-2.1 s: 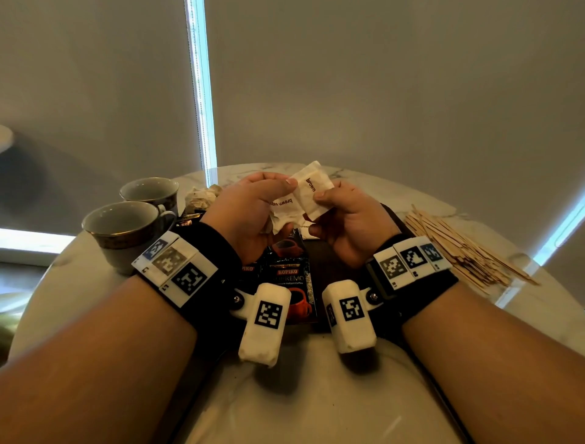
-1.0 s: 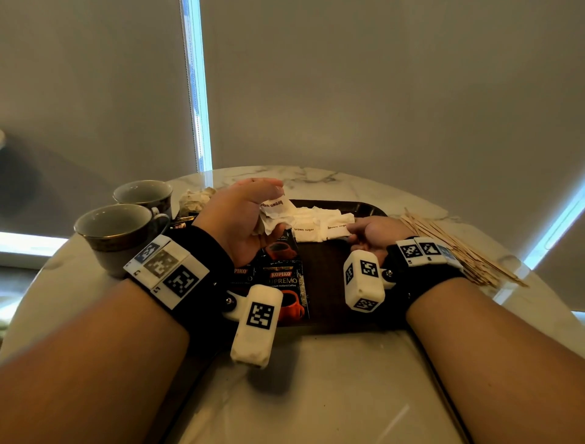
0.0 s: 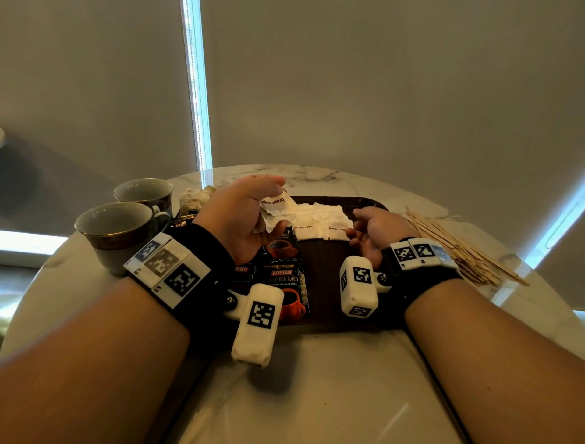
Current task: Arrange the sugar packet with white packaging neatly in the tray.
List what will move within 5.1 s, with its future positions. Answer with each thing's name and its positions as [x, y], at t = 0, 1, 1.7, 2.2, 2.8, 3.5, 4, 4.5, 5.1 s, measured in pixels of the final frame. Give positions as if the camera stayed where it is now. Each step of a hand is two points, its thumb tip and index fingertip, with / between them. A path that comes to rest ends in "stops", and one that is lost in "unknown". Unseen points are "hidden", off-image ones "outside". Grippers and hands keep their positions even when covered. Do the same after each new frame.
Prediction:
bunch of white sugar packets: [276, 208] [286, 211] [292, 205] [286, 211] [286, 210] [276, 198] stops
white sugar packet: hidden [295, 190] [327, 181] [323, 178] [311, 173] [316, 215] [308, 229] stops
left hand: [281, 191]/[291, 182] [283, 203]/[293, 181] [287, 209]/[294, 178] [294, 194]/[297, 183] [290, 181]/[291, 184] [273, 199]/[276, 168] stops
right hand: [352, 213]/[351, 218] [354, 179]/[343, 194] [327, 184]/[320, 179] [323, 184]/[324, 178] [313, 185]/[311, 174] [327, 223]/[320, 219] [322, 236]/[313, 229] [324, 235]/[318, 228] [318, 219]/[314, 228]

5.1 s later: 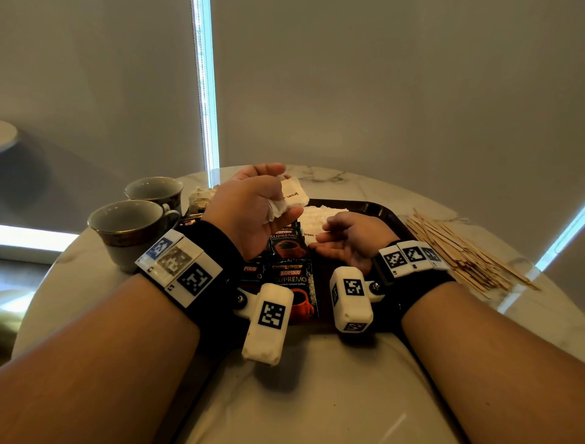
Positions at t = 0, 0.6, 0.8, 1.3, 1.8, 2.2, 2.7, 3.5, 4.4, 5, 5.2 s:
bunch of white sugar packets: [288, 197] [289, 208] [288, 212] [295, 221] [295, 223] [293, 218] [285, 208] stops
white sugar packet: hidden [312, 194] [318, 193] [324, 200] [326, 203] [323, 195] [362, 218] [345, 230] stops
left hand: [284, 196]/[288, 168] [302, 190]/[297, 170] [303, 188]/[300, 174] [322, 189]/[318, 189] [323, 191]/[322, 191] [311, 184]/[311, 186] [289, 203]/[297, 178] stops
right hand: [326, 220]/[322, 228] [315, 202]/[316, 206] [321, 202]/[318, 198] [328, 186]/[314, 182] [330, 193]/[333, 188] [328, 200]/[322, 191] [369, 222]/[368, 222] [358, 235]/[353, 236] [357, 231]/[356, 232] [358, 213]/[353, 223] [357, 212]/[351, 222]

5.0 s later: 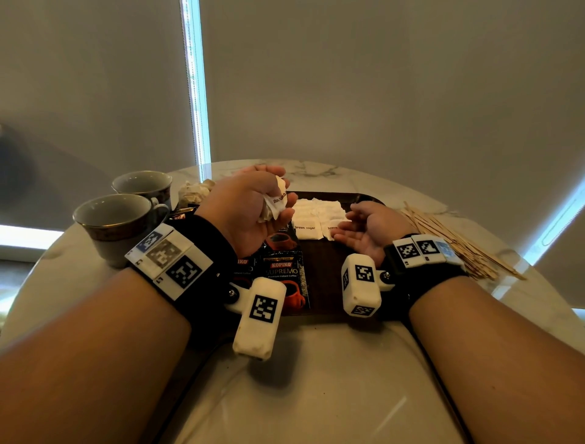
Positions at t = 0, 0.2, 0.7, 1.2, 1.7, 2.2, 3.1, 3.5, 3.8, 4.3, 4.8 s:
bunch of white sugar packets: [275, 200] [277, 203] [297, 207] [300, 207] [296, 191] [287, 190] [276, 186] [272, 184] [271, 184] [272, 185] [276, 190]
white sugar packet: hidden hidden hidden hidden [307, 180] [327, 172] [332, 178] [319, 222] [312, 227] [309, 232] [309, 232]
left hand: [277, 194]/[287, 170] [280, 191]/[290, 172] [298, 203]/[298, 171] [306, 188]/[324, 173] [302, 181]/[317, 171] [299, 178]/[307, 168] [285, 174]/[286, 160] [276, 176]/[278, 158] [275, 178]/[279, 157] [275, 179]/[281, 160] [276, 182]/[288, 167]
right hand: [349, 206]/[344, 217] [348, 206]/[343, 215] [330, 174]/[320, 178] [303, 202]/[297, 186] [313, 181]/[320, 178] [325, 177]/[330, 173] [332, 187]/[332, 182] [328, 229]/[320, 228] [323, 233]/[320, 234] [325, 237]/[317, 233] [324, 229]/[322, 229]

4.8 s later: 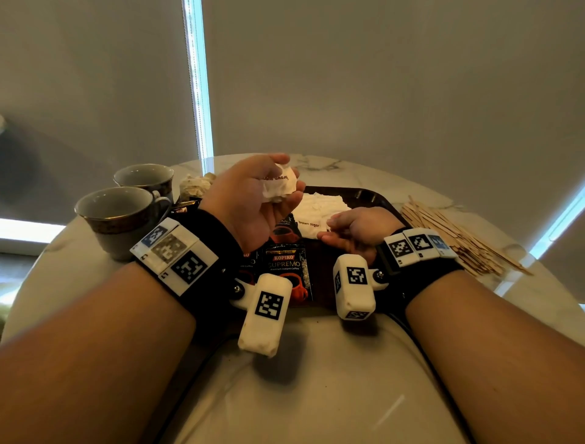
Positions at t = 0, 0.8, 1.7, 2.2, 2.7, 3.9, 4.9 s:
bunch of white sugar packets: [279, 183] [285, 190] [283, 192] stops
white sugar packet: hidden [313, 170] [317, 183] [331, 179] [355, 210] [342, 225] [340, 228]
left hand: [279, 175]/[291, 159] [305, 176]/[303, 165] [304, 180]/[303, 170] [301, 174]/[298, 172] [293, 173]/[294, 169] stops
right hand: [327, 223]/[325, 223] [330, 172]/[320, 182] [321, 186]/[316, 182] [337, 184]/[338, 180] [362, 213]/[360, 214] [358, 216]/[353, 222] [355, 208]/[351, 221]

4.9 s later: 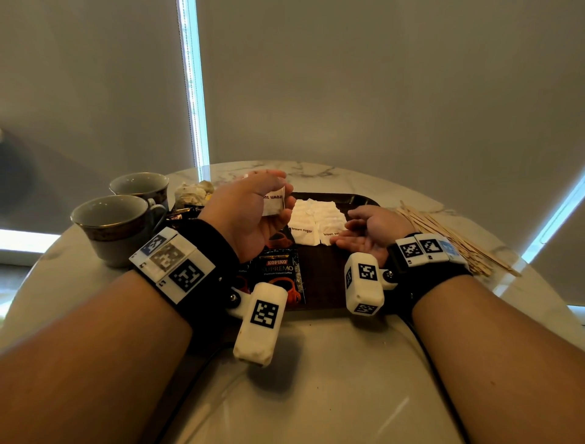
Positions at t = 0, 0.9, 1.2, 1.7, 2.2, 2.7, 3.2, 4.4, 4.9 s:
white sugar packet: hidden [304, 182] [315, 188] [304, 185] [313, 189] [316, 226] [310, 235] [309, 239] [308, 240]
left hand: [282, 183]/[287, 176] [297, 187]/[294, 179] [291, 178]/[293, 183] [298, 189]/[294, 181] [294, 186]/[295, 184] [286, 180]/[285, 186] [285, 180]/[286, 183] [285, 180]/[287, 184] [273, 200]/[299, 180]
right hand: [347, 212]/[343, 226] [309, 193]/[311, 189] [322, 189]/[326, 181] [309, 194]/[307, 187] [317, 195]/[315, 190] [329, 229]/[322, 229] [322, 235]/[318, 235] [325, 220]/[323, 228] [325, 207]/[320, 220]

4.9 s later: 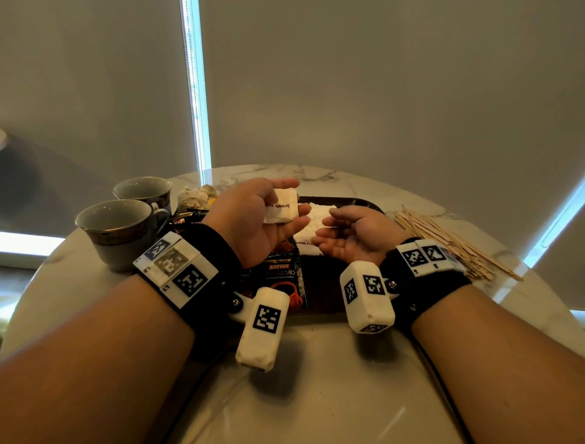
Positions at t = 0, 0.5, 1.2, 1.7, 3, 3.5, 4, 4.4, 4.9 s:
white sugar packet: [282, 204] [300, 188] [334, 196] [313, 191] [346, 231] [342, 239] [340, 237] [341, 240] [337, 246]
left hand: [276, 204]/[302, 185] [299, 188]/[296, 186] [294, 190]/[304, 184] [298, 195]/[296, 188] [294, 187]/[296, 191] [293, 185]/[297, 191] [295, 187]/[298, 192] [293, 188]/[295, 191] [277, 206]/[299, 191]
right hand: [328, 211]/[322, 224] [304, 199]/[305, 204] [332, 191]/[324, 182] [325, 192]/[319, 189] [360, 223]/[353, 217] [356, 233]/[347, 222] [350, 230]/[347, 222] [352, 221]/[349, 223] [358, 204]/[355, 209]

